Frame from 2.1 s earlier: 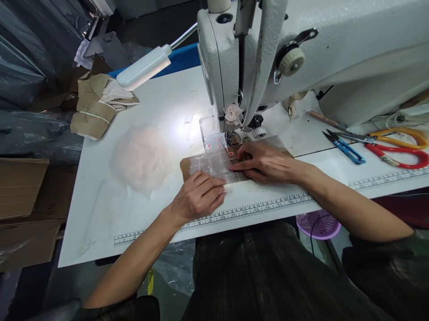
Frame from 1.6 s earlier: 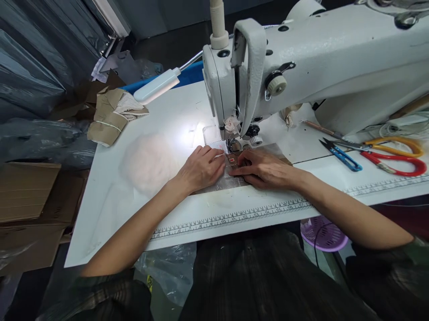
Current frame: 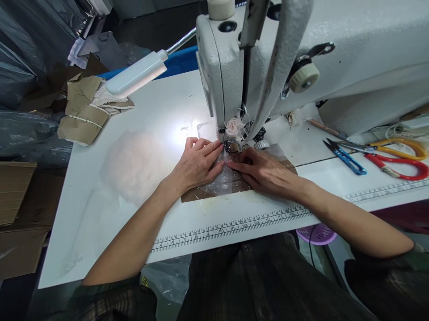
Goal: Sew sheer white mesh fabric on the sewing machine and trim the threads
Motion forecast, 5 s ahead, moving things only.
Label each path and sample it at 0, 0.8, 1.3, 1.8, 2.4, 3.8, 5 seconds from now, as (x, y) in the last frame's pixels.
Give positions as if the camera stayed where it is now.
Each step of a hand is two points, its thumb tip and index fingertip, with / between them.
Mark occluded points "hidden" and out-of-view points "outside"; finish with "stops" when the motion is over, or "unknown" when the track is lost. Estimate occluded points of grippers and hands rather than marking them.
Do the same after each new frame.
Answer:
left hand: (223, 163)/(227, 150) (224, 164)/(227, 152) (225, 168)/(226, 166) (226, 172)/(226, 164) (227, 162)/(224, 153) (228, 178)/(227, 179) (225, 185)/(228, 182)

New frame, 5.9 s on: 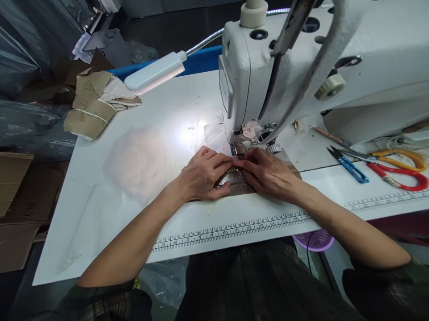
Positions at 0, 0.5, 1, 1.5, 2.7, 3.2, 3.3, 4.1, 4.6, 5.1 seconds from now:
blue thread snips: (349, 166) (349, 166) (349, 166) (349, 166) hidden (354, 166) (356, 165) (192, 185) (171, 178) (169, 172)
sheer white mesh piece: (233, 168) (233, 163) (233, 154) (232, 150) (232, 156) stops
sheer white mesh piece: hidden hidden hidden hidden (170, 140) (158, 188) (156, 184) (105, 201) (94, 206) (98, 205)
left hand: (229, 182)/(234, 169) (231, 178)/(233, 161) (232, 174)/(231, 155) (232, 171)/(232, 137) (165, 99)/(163, 99) (140, 158)/(138, 151) (131, 158)/(130, 155) (65, 163)/(79, 171) (57, 169)/(63, 177) (59, 170)/(60, 177)
right hand: (243, 172)/(233, 163) (244, 171)/(233, 160) (253, 149)/(250, 158) (254, 161)/(244, 157) (318, 174)/(307, 168) (347, 175)/(356, 183) (352, 173)/(363, 183) (183, 168)/(185, 192) (168, 166)/(164, 183) (168, 162)/(166, 181)

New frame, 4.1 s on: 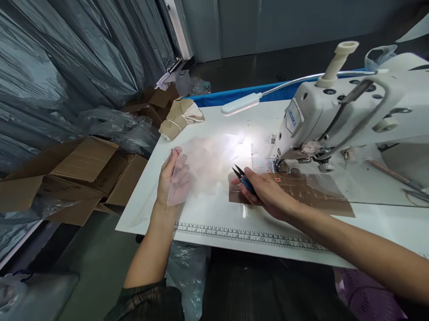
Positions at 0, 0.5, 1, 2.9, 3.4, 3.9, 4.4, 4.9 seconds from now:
blue thread snips: (246, 182) (225, 174) (225, 170) (286, 203) (286, 202) (287, 203) (393, 187) (407, 215)
sheer white mesh piece: (276, 172) (276, 172) (276, 172) (276, 172) (276, 172) (276, 172) (256, 168) (263, 168)
sheer white mesh piece: (188, 177) (182, 178) (183, 178) (78, 208) hidden hidden hidden hidden
left hand: (177, 148)/(182, 154) (171, 150)/(176, 155) (170, 151)/(174, 155) (5, 215)/(27, 201) unknown
right hand: (242, 167)/(237, 187) (224, 165)/(219, 178) (226, 162)/(220, 176) (288, 211)/(285, 210) (286, 209)/(282, 205) (291, 210)/(282, 209) (395, 194)/(378, 191) (402, 217)/(400, 203)

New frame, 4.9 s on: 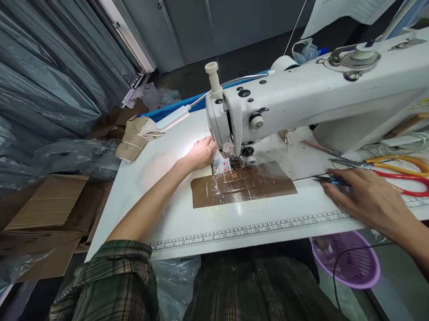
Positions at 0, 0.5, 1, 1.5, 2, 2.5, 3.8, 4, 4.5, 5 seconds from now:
blue thread snips: (334, 181) (348, 183) stops
sheer white mesh piece: (231, 167) (260, 167) (244, 191) (223, 179) (224, 175) (231, 183) (221, 202) (219, 197) (219, 207) (216, 201)
left hand: (209, 156)/(213, 154) (253, 183)/(253, 182) (233, 204)/(230, 211) (222, 205)/(220, 200) (213, 195)/(218, 191) (220, 196)/(222, 203) (205, 204)/(201, 208) (210, 202)/(204, 197) (216, 207)/(214, 197) (206, 193)/(205, 196)
right hand: (328, 185)/(329, 173) (303, 170)/(293, 165) (292, 210)/(280, 209) (237, 191)/(227, 183) (223, 188)/(227, 189) (230, 180)/(235, 184) (274, 163)/(280, 172) (256, 180)/(259, 181) (223, 210)/(226, 210) (224, 206)/(231, 211)

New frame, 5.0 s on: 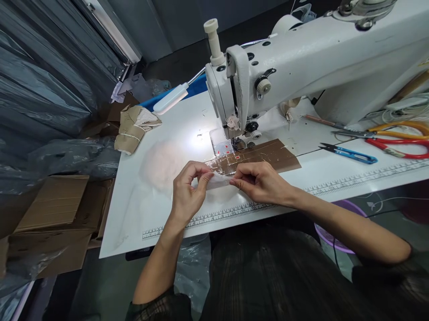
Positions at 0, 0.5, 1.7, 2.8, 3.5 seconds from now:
sheer white mesh piece: (221, 184) (225, 179) (232, 187) (261, 206) (249, 216)
left hand: (212, 173)/(212, 176) (217, 168)/(210, 167) (231, 182)/(225, 164) (252, 212)/(256, 200) (245, 207)/(239, 219)
right hand: (231, 183)/(239, 188) (234, 178)/(243, 186) (237, 164)/(241, 173) (245, 169)/(248, 177) (254, 198)/(258, 212)

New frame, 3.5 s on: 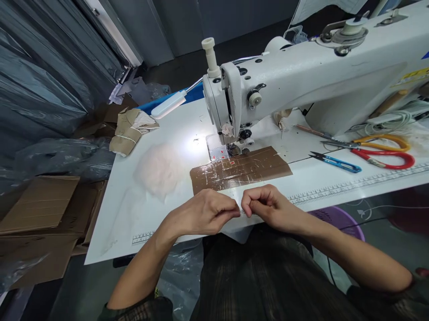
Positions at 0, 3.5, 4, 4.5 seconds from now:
sheer white mesh piece: (240, 221) (212, 162) (211, 162) (210, 165)
left hand: (237, 212)/(231, 224) (185, 139)/(185, 131) (184, 137)/(184, 130) (183, 142)/(187, 144)

